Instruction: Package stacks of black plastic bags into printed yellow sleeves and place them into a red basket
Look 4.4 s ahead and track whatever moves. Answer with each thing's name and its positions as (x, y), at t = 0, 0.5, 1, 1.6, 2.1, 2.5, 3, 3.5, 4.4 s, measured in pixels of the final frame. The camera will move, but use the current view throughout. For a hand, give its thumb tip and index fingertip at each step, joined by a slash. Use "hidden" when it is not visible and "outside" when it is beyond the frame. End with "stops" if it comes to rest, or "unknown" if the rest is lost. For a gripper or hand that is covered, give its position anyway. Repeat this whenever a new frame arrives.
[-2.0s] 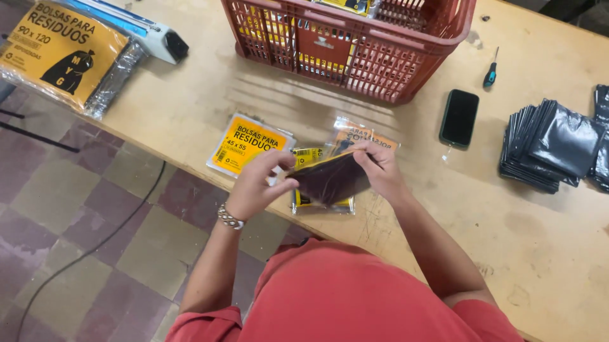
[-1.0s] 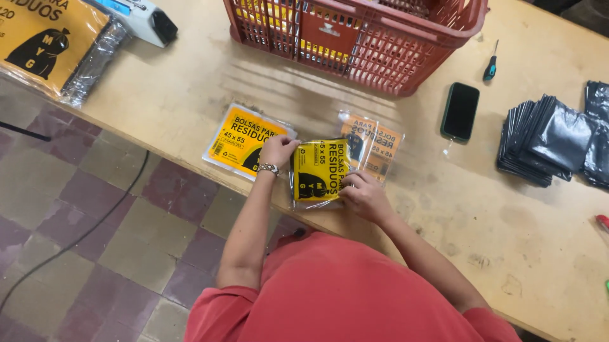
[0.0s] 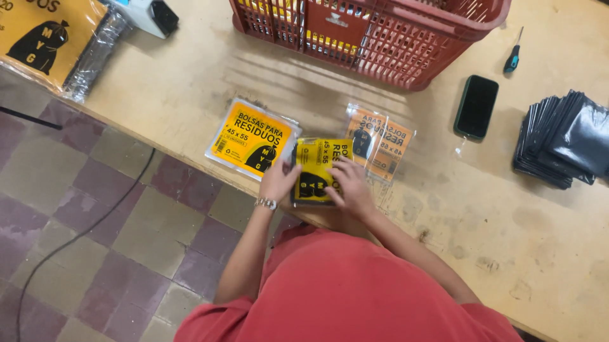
yellow sleeve filled with black bags: (322, 169) (326, 170) (344, 144) (334, 155) (332, 164) (333, 168) (331, 169) (335, 165) (325, 145)
printed yellow sleeve: (380, 143) (380, 143) (380, 143) (380, 143) (388, 127) (329, 107) (246, 136) stops
left hand: (304, 166)/(292, 169) (302, 197)/(302, 205) (299, 148)/(298, 156) (349, 166)/(332, 140) (350, 184)/(342, 148) (324, 118)/(320, 112) (251, 161)/(232, 163) (322, 164)/(302, 158) (307, 143)/(296, 129)
right hand: (325, 186)/(326, 171) (354, 203)/(355, 198) (386, 138)/(388, 141) (371, 180)/(366, 151) (376, 146)/(377, 143) (337, 107)/(338, 93) (332, 159)/(332, 134) (347, 174)/(367, 152) (367, 163)/(346, 150)

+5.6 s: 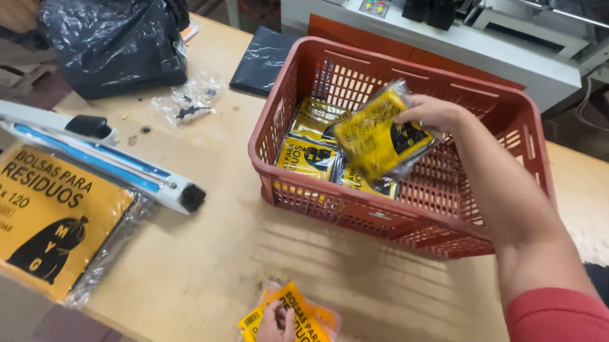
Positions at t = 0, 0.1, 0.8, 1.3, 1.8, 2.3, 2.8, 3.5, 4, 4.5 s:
yellow sleeve filled with black bags: (383, 133) (386, 152) (373, 173) (372, 173) (333, 102) (322, 113) (326, 114) (325, 119) stops
printed yellow sleeve: (285, 318) (284, 316) (282, 314) (282, 312) (277, 312) (283, 317) (282, 313) (285, 325) (287, 309) (309, 326)
left hand: (290, 309)/(281, 301) (291, 310)/(281, 302) (291, 307)/(282, 300) (291, 306)/(283, 299) (292, 307)/(284, 301) (294, 305)/(287, 300) (296, 301)/(288, 298) (277, 308)/(261, 288) (259, 282)/(257, 282) (296, 310)/(295, 304)
right hand: (394, 122)/(388, 119) (386, 138)/(377, 134) (371, 171)/(363, 164) (374, 169)/(358, 163) (348, 103)/(353, 100) (350, 103)/(352, 86) (335, 133)/(330, 128) outside outside (310, 295)/(309, 281)

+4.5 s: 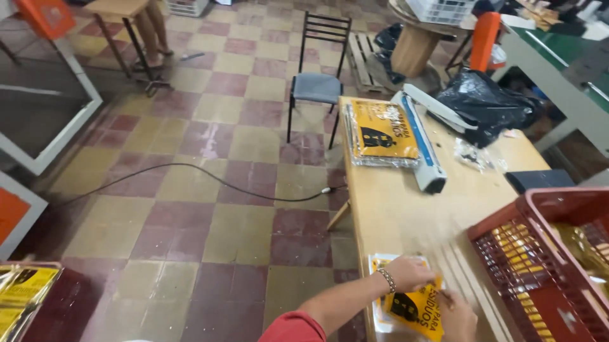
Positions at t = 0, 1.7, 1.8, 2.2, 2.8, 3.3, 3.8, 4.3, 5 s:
printed yellow sleeve: (417, 304) outside outside outside outside outside outside outside outside
left hand: (427, 284)/(431, 282) outside outside outside outside outside outside outside outside

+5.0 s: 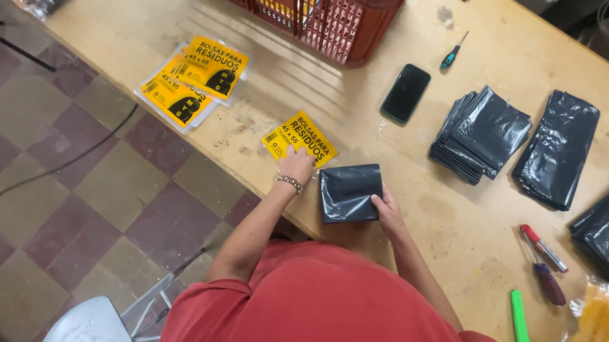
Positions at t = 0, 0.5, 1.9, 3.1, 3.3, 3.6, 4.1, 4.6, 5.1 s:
printed yellow sleeve: (300, 142) (311, 143) (287, 133) (268, 135) (261, 136) (275, 128) (261, 118) (256, 122) (279, 113)
folded black plastic bags: (350, 193) (322, 198) (327, 197) (280, 190) (280, 192) (286, 179) (283, 157) (281, 133) hidden
left hand: (313, 169)/(310, 167) (320, 173)/(318, 162) (300, 163)/(295, 159) (299, 152)/(298, 152) (300, 155)/(300, 153) (274, 156)/(278, 152) (258, 153)/(261, 150) (266, 158)/(266, 151) (276, 155)/(278, 144)
right hand: (373, 193)/(379, 176) (337, 196)/(340, 174) (348, 197)/(356, 180) (304, 180)/(298, 161) (301, 180)/(297, 167) (299, 174)/(304, 161) (277, 163)/(283, 164) (280, 130)/(279, 132) (330, 141)/(331, 130)

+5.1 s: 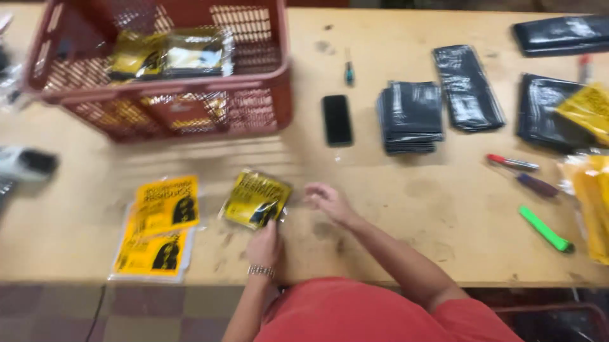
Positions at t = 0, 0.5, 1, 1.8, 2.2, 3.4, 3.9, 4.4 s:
printed yellow sleeve: (256, 199) (253, 180) stops
folded black plastic bags: (416, 109) (421, 105) (365, 173) (298, 245) (290, 245) (192, 213) (367, 243) (362, 248)
printed yellow sleeve: (167, 203) (167, 203) (167, 203) (167, 202) (165, 205) (59, 223) (298, 206) (303, 202)
left hand: (276, 235)/(272, 224) (286, 219)/(279, 213) (305, 209)/(316, 215) (207, 200)/(193, 194) (192, 197)/(197, 197) (114, 225)/(115, 225) (317, 228)/(311, 219) (318, 222)/(315, 218)
right hand: (313, 193)/(307, 184) (409, 125)/(406, 120) (354, 196)/(352, 190) (319, 233)/(313, 223) (309, 233)/(310, 233) (215, 204)/(221, 195) (384, 237)/(386, 234) (373, 234)/(375, 236)

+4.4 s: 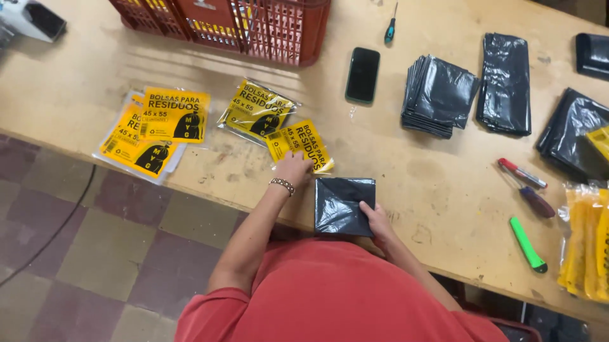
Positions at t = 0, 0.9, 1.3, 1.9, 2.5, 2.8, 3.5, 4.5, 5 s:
folded black plastic bags: (344, 206) (349, 201) (350, 196) (307, 200) (317, 203) (313, 195) (312, 204) (292, 143) hidden
printed yellow sleeve: (301, 148) (301, 145) (300, 145) (296, 144) (299, 151) (296, 150) (320, 164) (286, 128) (245, 108)
left hand: (309, 174)/(308, 170) (315, 172)/(314, 171) (315, 168)/(312, 169) (312, 168)/(311, 168) (315, 180)/(315, 177) (285, 183)/(275, 186) (285, 196)/(279, 198) (264, 159)/(267, 168) (263, 152)/(266, 155)
right hand: (359, 199)/(361, 202) (363, 193)/(365, 197) (363, 189)/(364, 192) (320, 196)/(323, 176) (327, 177)/(335, 170) (332, 167)/(333, 167) (337, 203)/(336, 203) (329, 115)/(330, 121) (285, 104)/(289, 104)

